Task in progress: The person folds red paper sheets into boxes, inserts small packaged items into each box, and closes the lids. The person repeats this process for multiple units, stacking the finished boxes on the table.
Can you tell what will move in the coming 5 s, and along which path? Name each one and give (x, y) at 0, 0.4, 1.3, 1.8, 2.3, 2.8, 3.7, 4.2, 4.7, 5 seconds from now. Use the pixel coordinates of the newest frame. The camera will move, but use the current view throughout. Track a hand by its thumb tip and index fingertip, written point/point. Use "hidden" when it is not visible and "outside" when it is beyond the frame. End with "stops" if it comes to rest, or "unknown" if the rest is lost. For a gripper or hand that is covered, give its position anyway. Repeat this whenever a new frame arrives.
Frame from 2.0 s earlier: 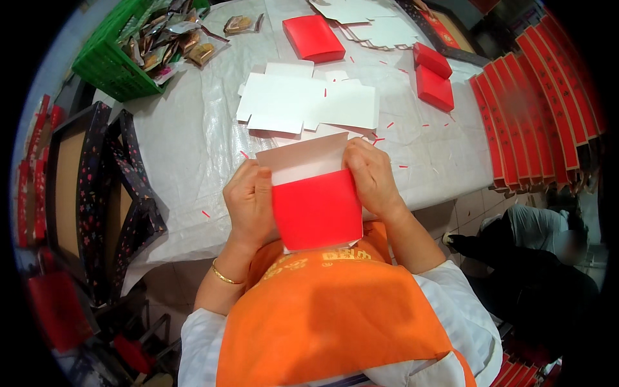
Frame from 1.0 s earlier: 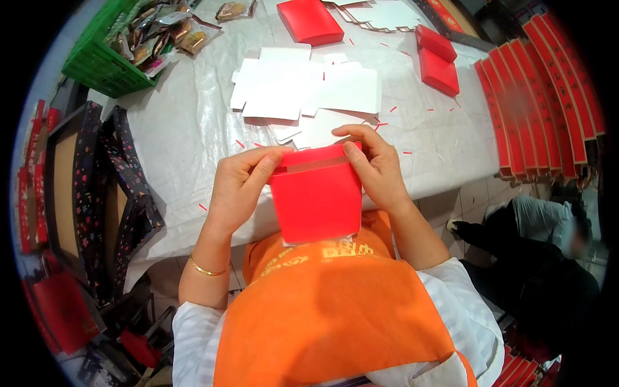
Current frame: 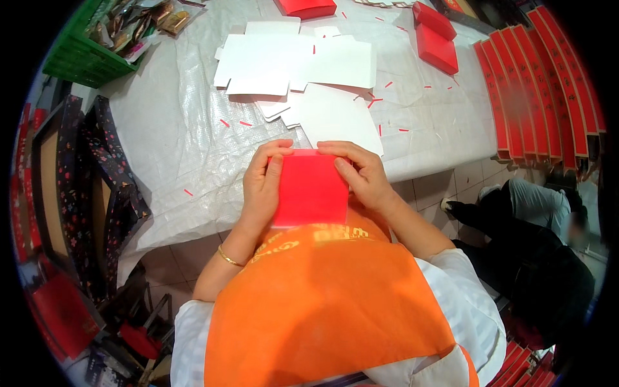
red paper box: (311, 189) (314, 103) (287, 110) (281, 108) (284, 102) (300, 170) (296, 194) stops
left hand: (278, 155)/(289, 150) (232, 139)/(236, 121) (269, 150)/(279, 139) (273, 150)/(282, 139) (289, 169)/(291, 149) (250, 131)/(287, 99) (261, 181)/(266, 164) (262, 179)/(264, 162) (266, 176)/(270, 162) (266, 174)/(271, 163)
right hand: (336, 162)/(323, 150) (355, 102)/(356, 77) (353, 109)/(325, 90) (345, 106)/(320, 87) (336, 80)/(336, 65) (323, 128)/(322, 109) (329, 158)/(329, 136) (330, 161)/(328, 138) (341, 154)/(332, 139) (351, 159)/(334, 140)

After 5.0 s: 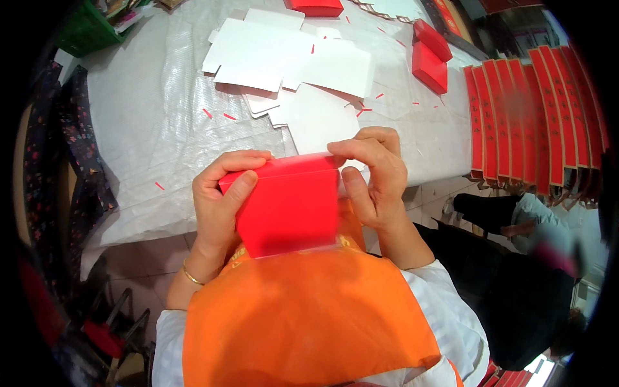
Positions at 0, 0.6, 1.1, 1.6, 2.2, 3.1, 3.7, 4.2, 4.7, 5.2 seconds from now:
red paper box: (287, 205) (285, 206) (282, 205) (284, 204) (213, 97) (200, 141) (216, 169) (244, 194) (255, 180) (261, 186)
wrapped mooncake packet: outside outside outside outside outside (180, 0) (189, 95) (243, 133) (259, 154) (259, 164)
left hand: (253, 176)/(260, 165) (250, 174)/(257, 164) (247, 176)/(254, 164) (252, 177)/(260, 160) (188, 133)/(178, 112) (200, 163)/(202, 146) (204, 159)/(211, 140) (191, 141)/(220, 142) (207, 136)/(234, 132) (215, 184)/(226, 175)
right hand: (346, 172)/(334, 151) (332, 172)/(325, 153) (335, 165)/(326, 153) (326, 174)/(317, 157) (254, 124)/(260, 93) (176, 6)/outside (216, 101)/(209, 53) (275, 139)/(251, 101) (306, 137)/(295, 123) (304, 160)/(295, 158)

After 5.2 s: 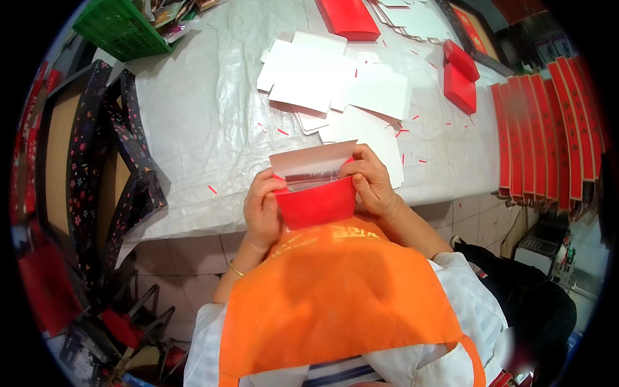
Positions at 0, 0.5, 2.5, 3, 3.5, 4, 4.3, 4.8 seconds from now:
red paper box: (315, 195) (318, 196) (442, 91) (458, 82) stops
red and white paper box sheet: (325, 77) (325, 77) (325, 77) (325, 77) (308, 83) (313, 114) (314, 126) (295, 142)
left hand: (270, 192)/(280, 185) (278, 178)/(280, 181) (317, 127)/(310, 101) (277, 120)/(265, 100) (305, 151)/(290, 119) (291, 184)/(292, 182) (290, 190)/(291, 189) (279, 175)/(275, 166)
right hand: (351, 176)/(343, 173) (348, 169)/(342, 153) (453, 88)/(455, 84) (411, 81)/(404, 64) (369, 139)/(372, 135) (318, 180)/(316, 176) (359, 105)/(367, 85) (314, 105)/(310, 92)

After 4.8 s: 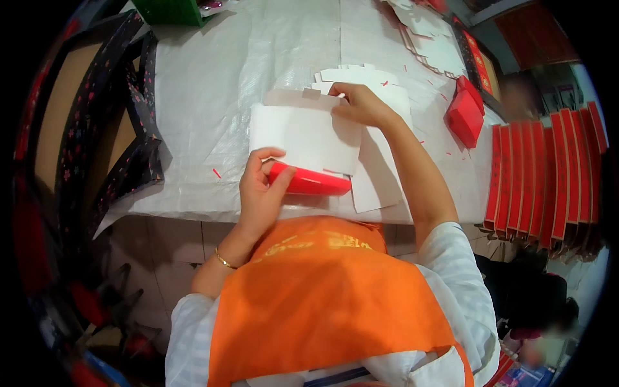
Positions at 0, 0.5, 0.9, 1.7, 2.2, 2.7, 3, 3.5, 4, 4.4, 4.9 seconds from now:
red and white paper box sheet: (305, 143) (302, 168) (295, 162) (295, 178) (299, 194) (302, 200) stops
left hand: (290, 171)/(288, 161) (291, 188)/(294, 181) (284, 183)/(284, 176) (277, 175)/(277, 164) (277, 185)/(275, 171) (280, 190)/(276, 177) (283, 194)/(280, 178) (289, 203)/(296, 191) stops
right hand: (333, 111)/(330, 98) (314, 126)/(312, 122) (320, 191)/(318, 174) (299, 126)/(293, 125) (311, 159)/(298, 155) (322, 169)/(307, 165) (323, 175)/(309, 171) (322, 178)/(316, 175) (318, 180)/(320, 176) (321, 183)/(318, 181) (323, 186)/(312, 184)

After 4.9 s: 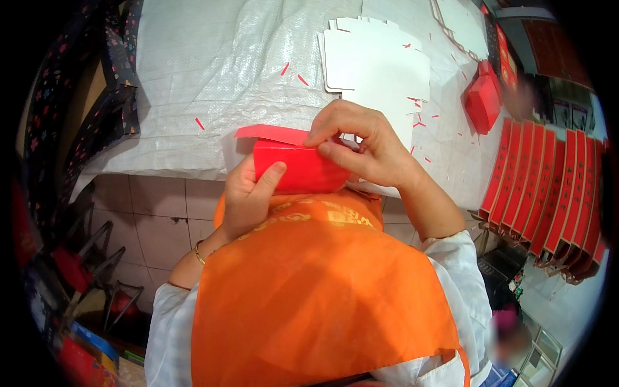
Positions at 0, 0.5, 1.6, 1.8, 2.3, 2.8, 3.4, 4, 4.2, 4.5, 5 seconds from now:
red and white paper box sheet: (298, 163) (300, 164) (330, 105) (336, 115) (362, 158) (357, 166) (364, 175) (348, 177) (346, 177) (347, 183) (367, 91)
left hand: (280, 163)/(291, 152) (283, 165)/(295, 154) (258, 104)/(226, 64) (307, 101)/(285, 57) (329, 94)/(325, 116) (340, 97)/(346, 104) (351, 112)/(359, 113) (341, 120)/(348, 124) (338, 126)/(343, 128) (337, 141)/(348, 128) (327, 132)/(313, 90)
right hand: (328, 149)/(315, 145) (328, 155)/(314, 150) (373, 78)/(369, 42) (386, 94)/(384, 58) (415, 122)/(401, 126) (403, 128)/(391, 121) (412, 140)/(403, 132) (389, 141)/(376, 134) (388, 145)/(374, 137) (381, 159)/(371, 145) (408, 113)/(409, 95)

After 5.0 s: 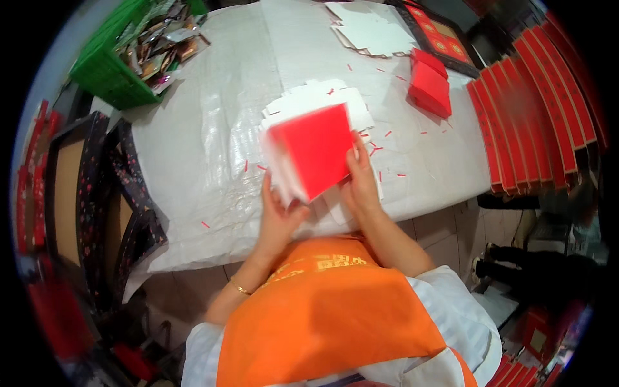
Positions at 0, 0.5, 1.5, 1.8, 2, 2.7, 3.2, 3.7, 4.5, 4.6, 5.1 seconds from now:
red and white paper box sheet: (309, 152) (287, 173) (304, 187) (302, 204) (306, 185) (307, 220) (303, 236) (263, 194) (252, 181) (252, 181) (258, 181)
wrapped mooncake packet: hidden hidden hidden hidden hidden hidden hidden (137, 70) (168, 69) (192, 82) (209, 107)
left hand: (291, 199)/(271, 172) (260, 191)/(258, 175) (274, 194)/(284, 188) (267, 179)/(275, 180) (246, 175)/(257, 167) (290, 232)/(264, 191) (261, 233)/(266, 227) (239, 189)/(235, 184) (240, 188)/(229, 183) (240, 186)/(229, 182) (248, 197)/(235, 192)
right hand: (350, 149)/(350, 133) (332, 161)/(326, 135) (336, 160)/(328, 138) (333, 178)/(321, 166) (338, 185)/(332, 165) (331, 206)/(327, 186) (342, 209)/(339, 215) (287, 145)/(275, 132) (155, 62)/(148, 51) (177, 72)/(163, 64) (133, 74)/(129, 66)

